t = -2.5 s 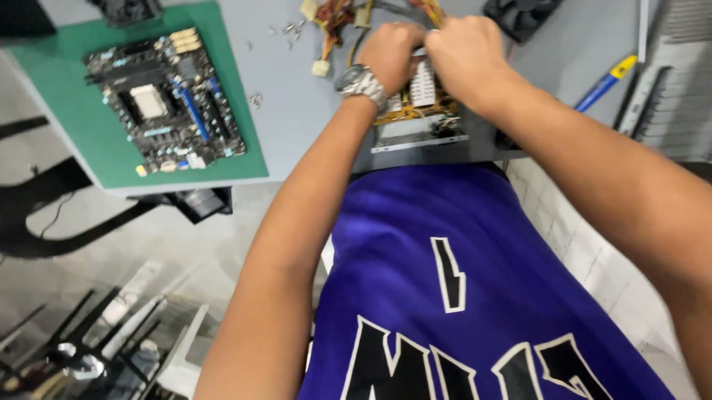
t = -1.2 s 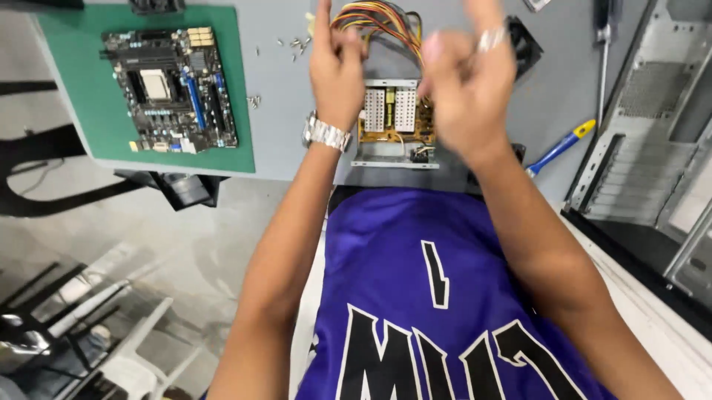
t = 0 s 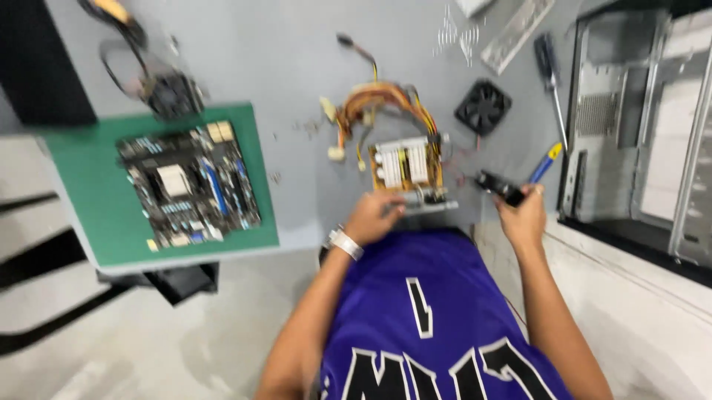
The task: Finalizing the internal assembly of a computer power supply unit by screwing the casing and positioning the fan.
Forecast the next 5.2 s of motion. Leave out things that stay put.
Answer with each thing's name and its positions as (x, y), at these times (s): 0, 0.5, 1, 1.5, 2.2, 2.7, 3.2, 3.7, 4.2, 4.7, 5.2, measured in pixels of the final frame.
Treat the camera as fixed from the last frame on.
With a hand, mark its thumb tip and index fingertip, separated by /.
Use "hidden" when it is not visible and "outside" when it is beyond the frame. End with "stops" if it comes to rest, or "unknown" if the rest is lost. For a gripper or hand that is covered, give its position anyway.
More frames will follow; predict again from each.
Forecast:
black cooling fan with blue label: (500, 188) (505, 181) (502, 191) (516, 182) (433, 172) (416, 172) (414, 172) (404, 204) (405, 199) (405, 199) (404, 208)
left hand: (403, 207)/(405, 202) (429, 179)/(425, 179) (443, 174)/(440, 176) (445, 179)/(443, 177) (414, 175)/(408, 158) (400, 180)/(389, 172) (383, 178)/(387, 181) (391, 205)/(390, 194) (383, 201)/(389, 193) (379, 197)/(385, 188) (402, 229)/(401, 193)
right hand: (494, 198)/(525, 191) (505, 192)/(524, 177) (505, 191)/(527, 178) (526, 186)/(541, 168) (424, 165)/(431, 144) (443, 145)/(431, 160) (432, 144)/(427, 162) (417, 205)/(407, 192) (438, 191)/(428, 174) (423, 207)/(413, 185) (415, 217)/(406, 195)

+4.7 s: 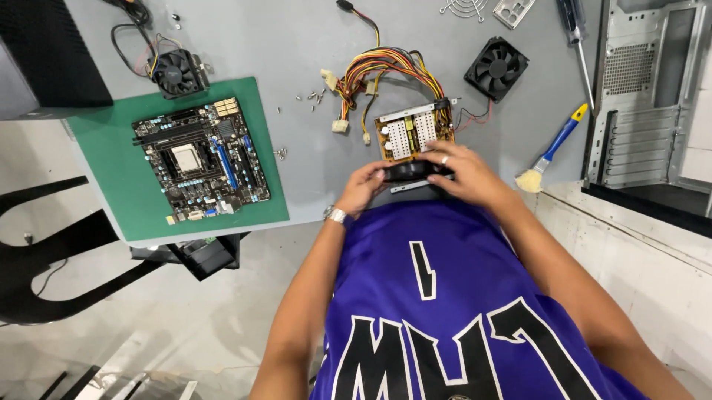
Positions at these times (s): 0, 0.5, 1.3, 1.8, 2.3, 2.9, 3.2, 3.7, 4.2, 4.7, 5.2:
open power supply unit with cables: (414, 144) (415, 146) (422, 136) (427, 123) (429, 124) (407, 118) (388, 133) (397, 132) (417, 124) stops
black cooling fan with blue label: (412, 171) (411, 181) (413, 151) (415, 133) (414, 135) (412, 139) (389, 146) (403, 145) (411, 141) stops
long screwdriver with dark handle: (577, 42) (577, 42) (577, 42) (577, 42) (572, 20) (439, 174) (421, 169) (458, 158) (495, 137) (540, 152) (526, 181)
small silver screw: hidden hidden hidden hidden hidden hidden hidden hidden (383, 127) (405, 116) (403, 121)
left hand: (386, 171)/(393, 161) (409, 202)/(407, 165) (401, 144)/(390, 132) (402, 116)/(387, 129) (401, 123)/(386, 139) (400, 128)/(384, 136) (316, 125)/(319, 123) (299, 108)/(298, 106) (404, 116)/(405, 106) (398, 117)/(403, 106) (400, 121)/(406, 112)
right hand: (428, 177)/(417, 155) (422, 190)/(413, 167) (448, 118)/(447, 97) (573, 107)/(593, 89) (572, 61)/(580, 62) (421, 128)/(440, 136) (398, 122)/(412, 126) (421, 118)/(425, 107) (453, 88)/(464, 70) (483, 125)/(484, 127) (460, 146)/(469, 146)

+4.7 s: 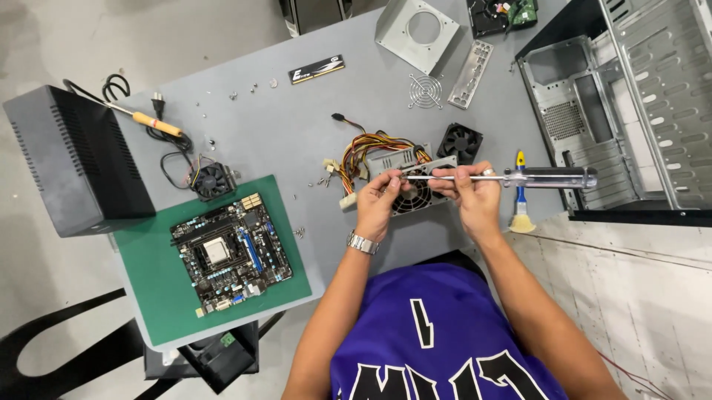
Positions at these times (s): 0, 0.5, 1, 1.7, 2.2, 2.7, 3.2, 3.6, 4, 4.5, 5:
open power supply unit with cables: (412, 182) (412, 182) (412, 182) (416, 184) (414, 185) (414, 181) (407, 172) (409, 170) (433, 188) (436, 183) (444, 182)
black cooling fan with blue label: (411, 193) (411, 193) (411, 193) (413, 198) (410, 203) (408, 200) (394, 190) (395, 189) (430, 198) (432, 193) (445, 193)
long screwdriver with dark handle: (512, 178) (508, 198) (498, 212) (496, 247) (480, 246) (497, 180) (440, 174) (452, 171) (542, 170) (513, 231) (507, 243)
small silver screw: (402, 178) (401, 181) (407, 192) (411, 203) (404, 196) hidden hidden hidden hidden hidden hidden
left hand: (397, 179)/(399, 171) (399, 181)/(402, 175) (407, 190)/(407, 184) (410, 200)/(410, 201) (401, 193)/(403, 193) (391, 186)/(390, 176) (379, 203)/(374, 197) (395, 204)/(386, 180) (430, 194)/(413, 186) (432, 184)/(414, 177) (446, 188)/(426, 190)
right hand: (463, 168)/(465, 171) (450, 184)/(457, 183) (438, 208)/(436, 186) (571, 236)/(515, 246) (510, 268)/(490, 252) (468, 215)/(496, 197) (433, 211)/(453, 194) (441, 203)/(462, 185) (523, 205)/(553, 183) (529, 266)/(536, 240) (530, 281)/(537, 253)

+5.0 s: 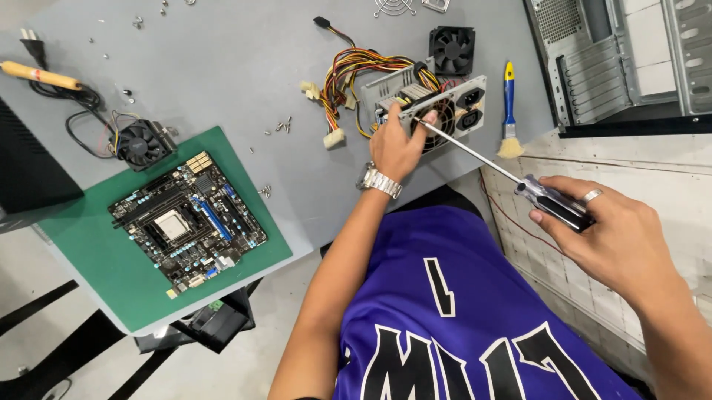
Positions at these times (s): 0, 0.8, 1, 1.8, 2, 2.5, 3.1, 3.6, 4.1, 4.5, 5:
open power supply unit with cables: (428, 108) (442, 111) (442, 111) (441, 112) (440, 110) (444, 119) (444, 122) (443, 123) (439, 123) (433, 123) (406, 125)
black cooling fan with blue label: (431, 122) (462, 117) (470, 122) (474, 123) (465, 124) (472, 133) (474, 140) (472, 140) (471, 138) (459, 142) (398, 158)
long screwdriver with dark handle: (521, 183) (555, 208) (558, 216) (565, 217) (561, 210) (545, 222) (542, 229) (535, 239) (531, 219) (526, 235) (499, 213)
left hand: (433, 116)/(407, 121) (470, 128)/(441, 132) (478, 132)/(453, 132) (483, 135)/(457, 129) (472, 141)/(449, 124) (474, 148)/(448, 144) (479, 152)/(453, 151) (480, 152)/(451, 153) (475, 150)/(451, 148) (465, 155)/(438, 152) (365, 175)/(343, 149)
right hand: (538, 218)/(546, 184) (572, 243)/(580, 208) (569, 258)/(589, 222) (593, 218)/(563, 241) (573, 244)/(584, 214) (552, 246)/(568, 242) (558, 238)/(549, 262) (550, 245)/(547, 222) (543, 239)/(543, 234) (536, 231)/(513, 248) (492, 229)/(494, 222)

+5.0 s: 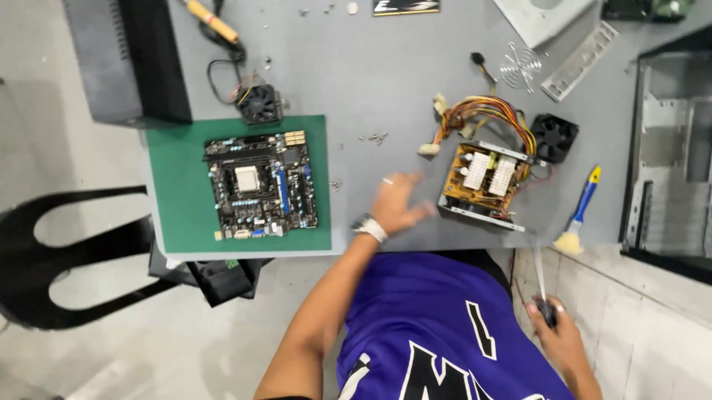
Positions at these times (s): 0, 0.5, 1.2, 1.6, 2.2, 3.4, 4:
open power supply unit with cables: (486, 183) (486, 183) (486, 183) (486, 183) (490, 177) (516, 169) (517, 171)
black cooling fan with blue label: (467, 208) (467, 208) (467, 208) (467, 208) hidden (526, 201) (528, 204)
long screwdriver with dark handle: (543, 294) (513, 271) (487, 249) (500, 251) (548, 297) (571, 286) (575, 292)
small silver screw: hidden hidden (430, 193) (439, 192) (526, 214) hidden hidden
left hand: (435, 207)/(423, 177) (365, 138)/(367, 137) (422, 186)/(425, 187) (435, 187)/(436, 186) (475, 235)/(499, 200) (532, 201)/(521, 182) (531, 205)/(518, 189)
right hand: (531, 307)/(533, 302) (505, 292)/(515, 281) (494, 273)/(498, 246) (505, 274)/(514, 245) (536, 321)/(552, 307) (566, 309)/(585, 297) (571, 311)/(589, 304)

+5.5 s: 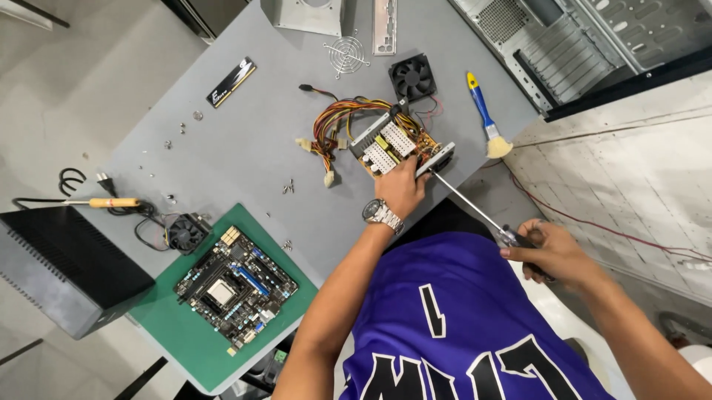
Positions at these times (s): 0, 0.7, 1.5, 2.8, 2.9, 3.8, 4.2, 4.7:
open power supply unit with cables: (398, 148) (400, 150) (399, 151) (398, 154) (395, 152) (387, 148) (373, 152) (373, 152)
black cooling fan with blue label: (424, 167) (427, 167) (427, 168) hidden hidden hidden (381, 180) (381, 180)
long screwdriver with dark handle: (501, 230) (497, 231) (491, 228) (498, 235) (493, 221) (492, 219) (491, 228) (455, 210)
left hand: (427, 175)/(414, 168) (429, 178)/(416, 165) (427, 182)/(415, 163) (431, 177)/(418, 162) (431, 175)/(417, 162) (424, 170)/(410, 154) (363, 182)/(357, 169) (299, 193)/(296, 193)
right hand: (501, 252)/(521, 241) (505, 230)/(517, 263) (490, 243)/(512, 234) (496, 252)/(501, 218) (493, 239)/(511, 217) (495, 211)/(484, 220) (491, 241)/(483, 226) (462, 234)/(456, 207)

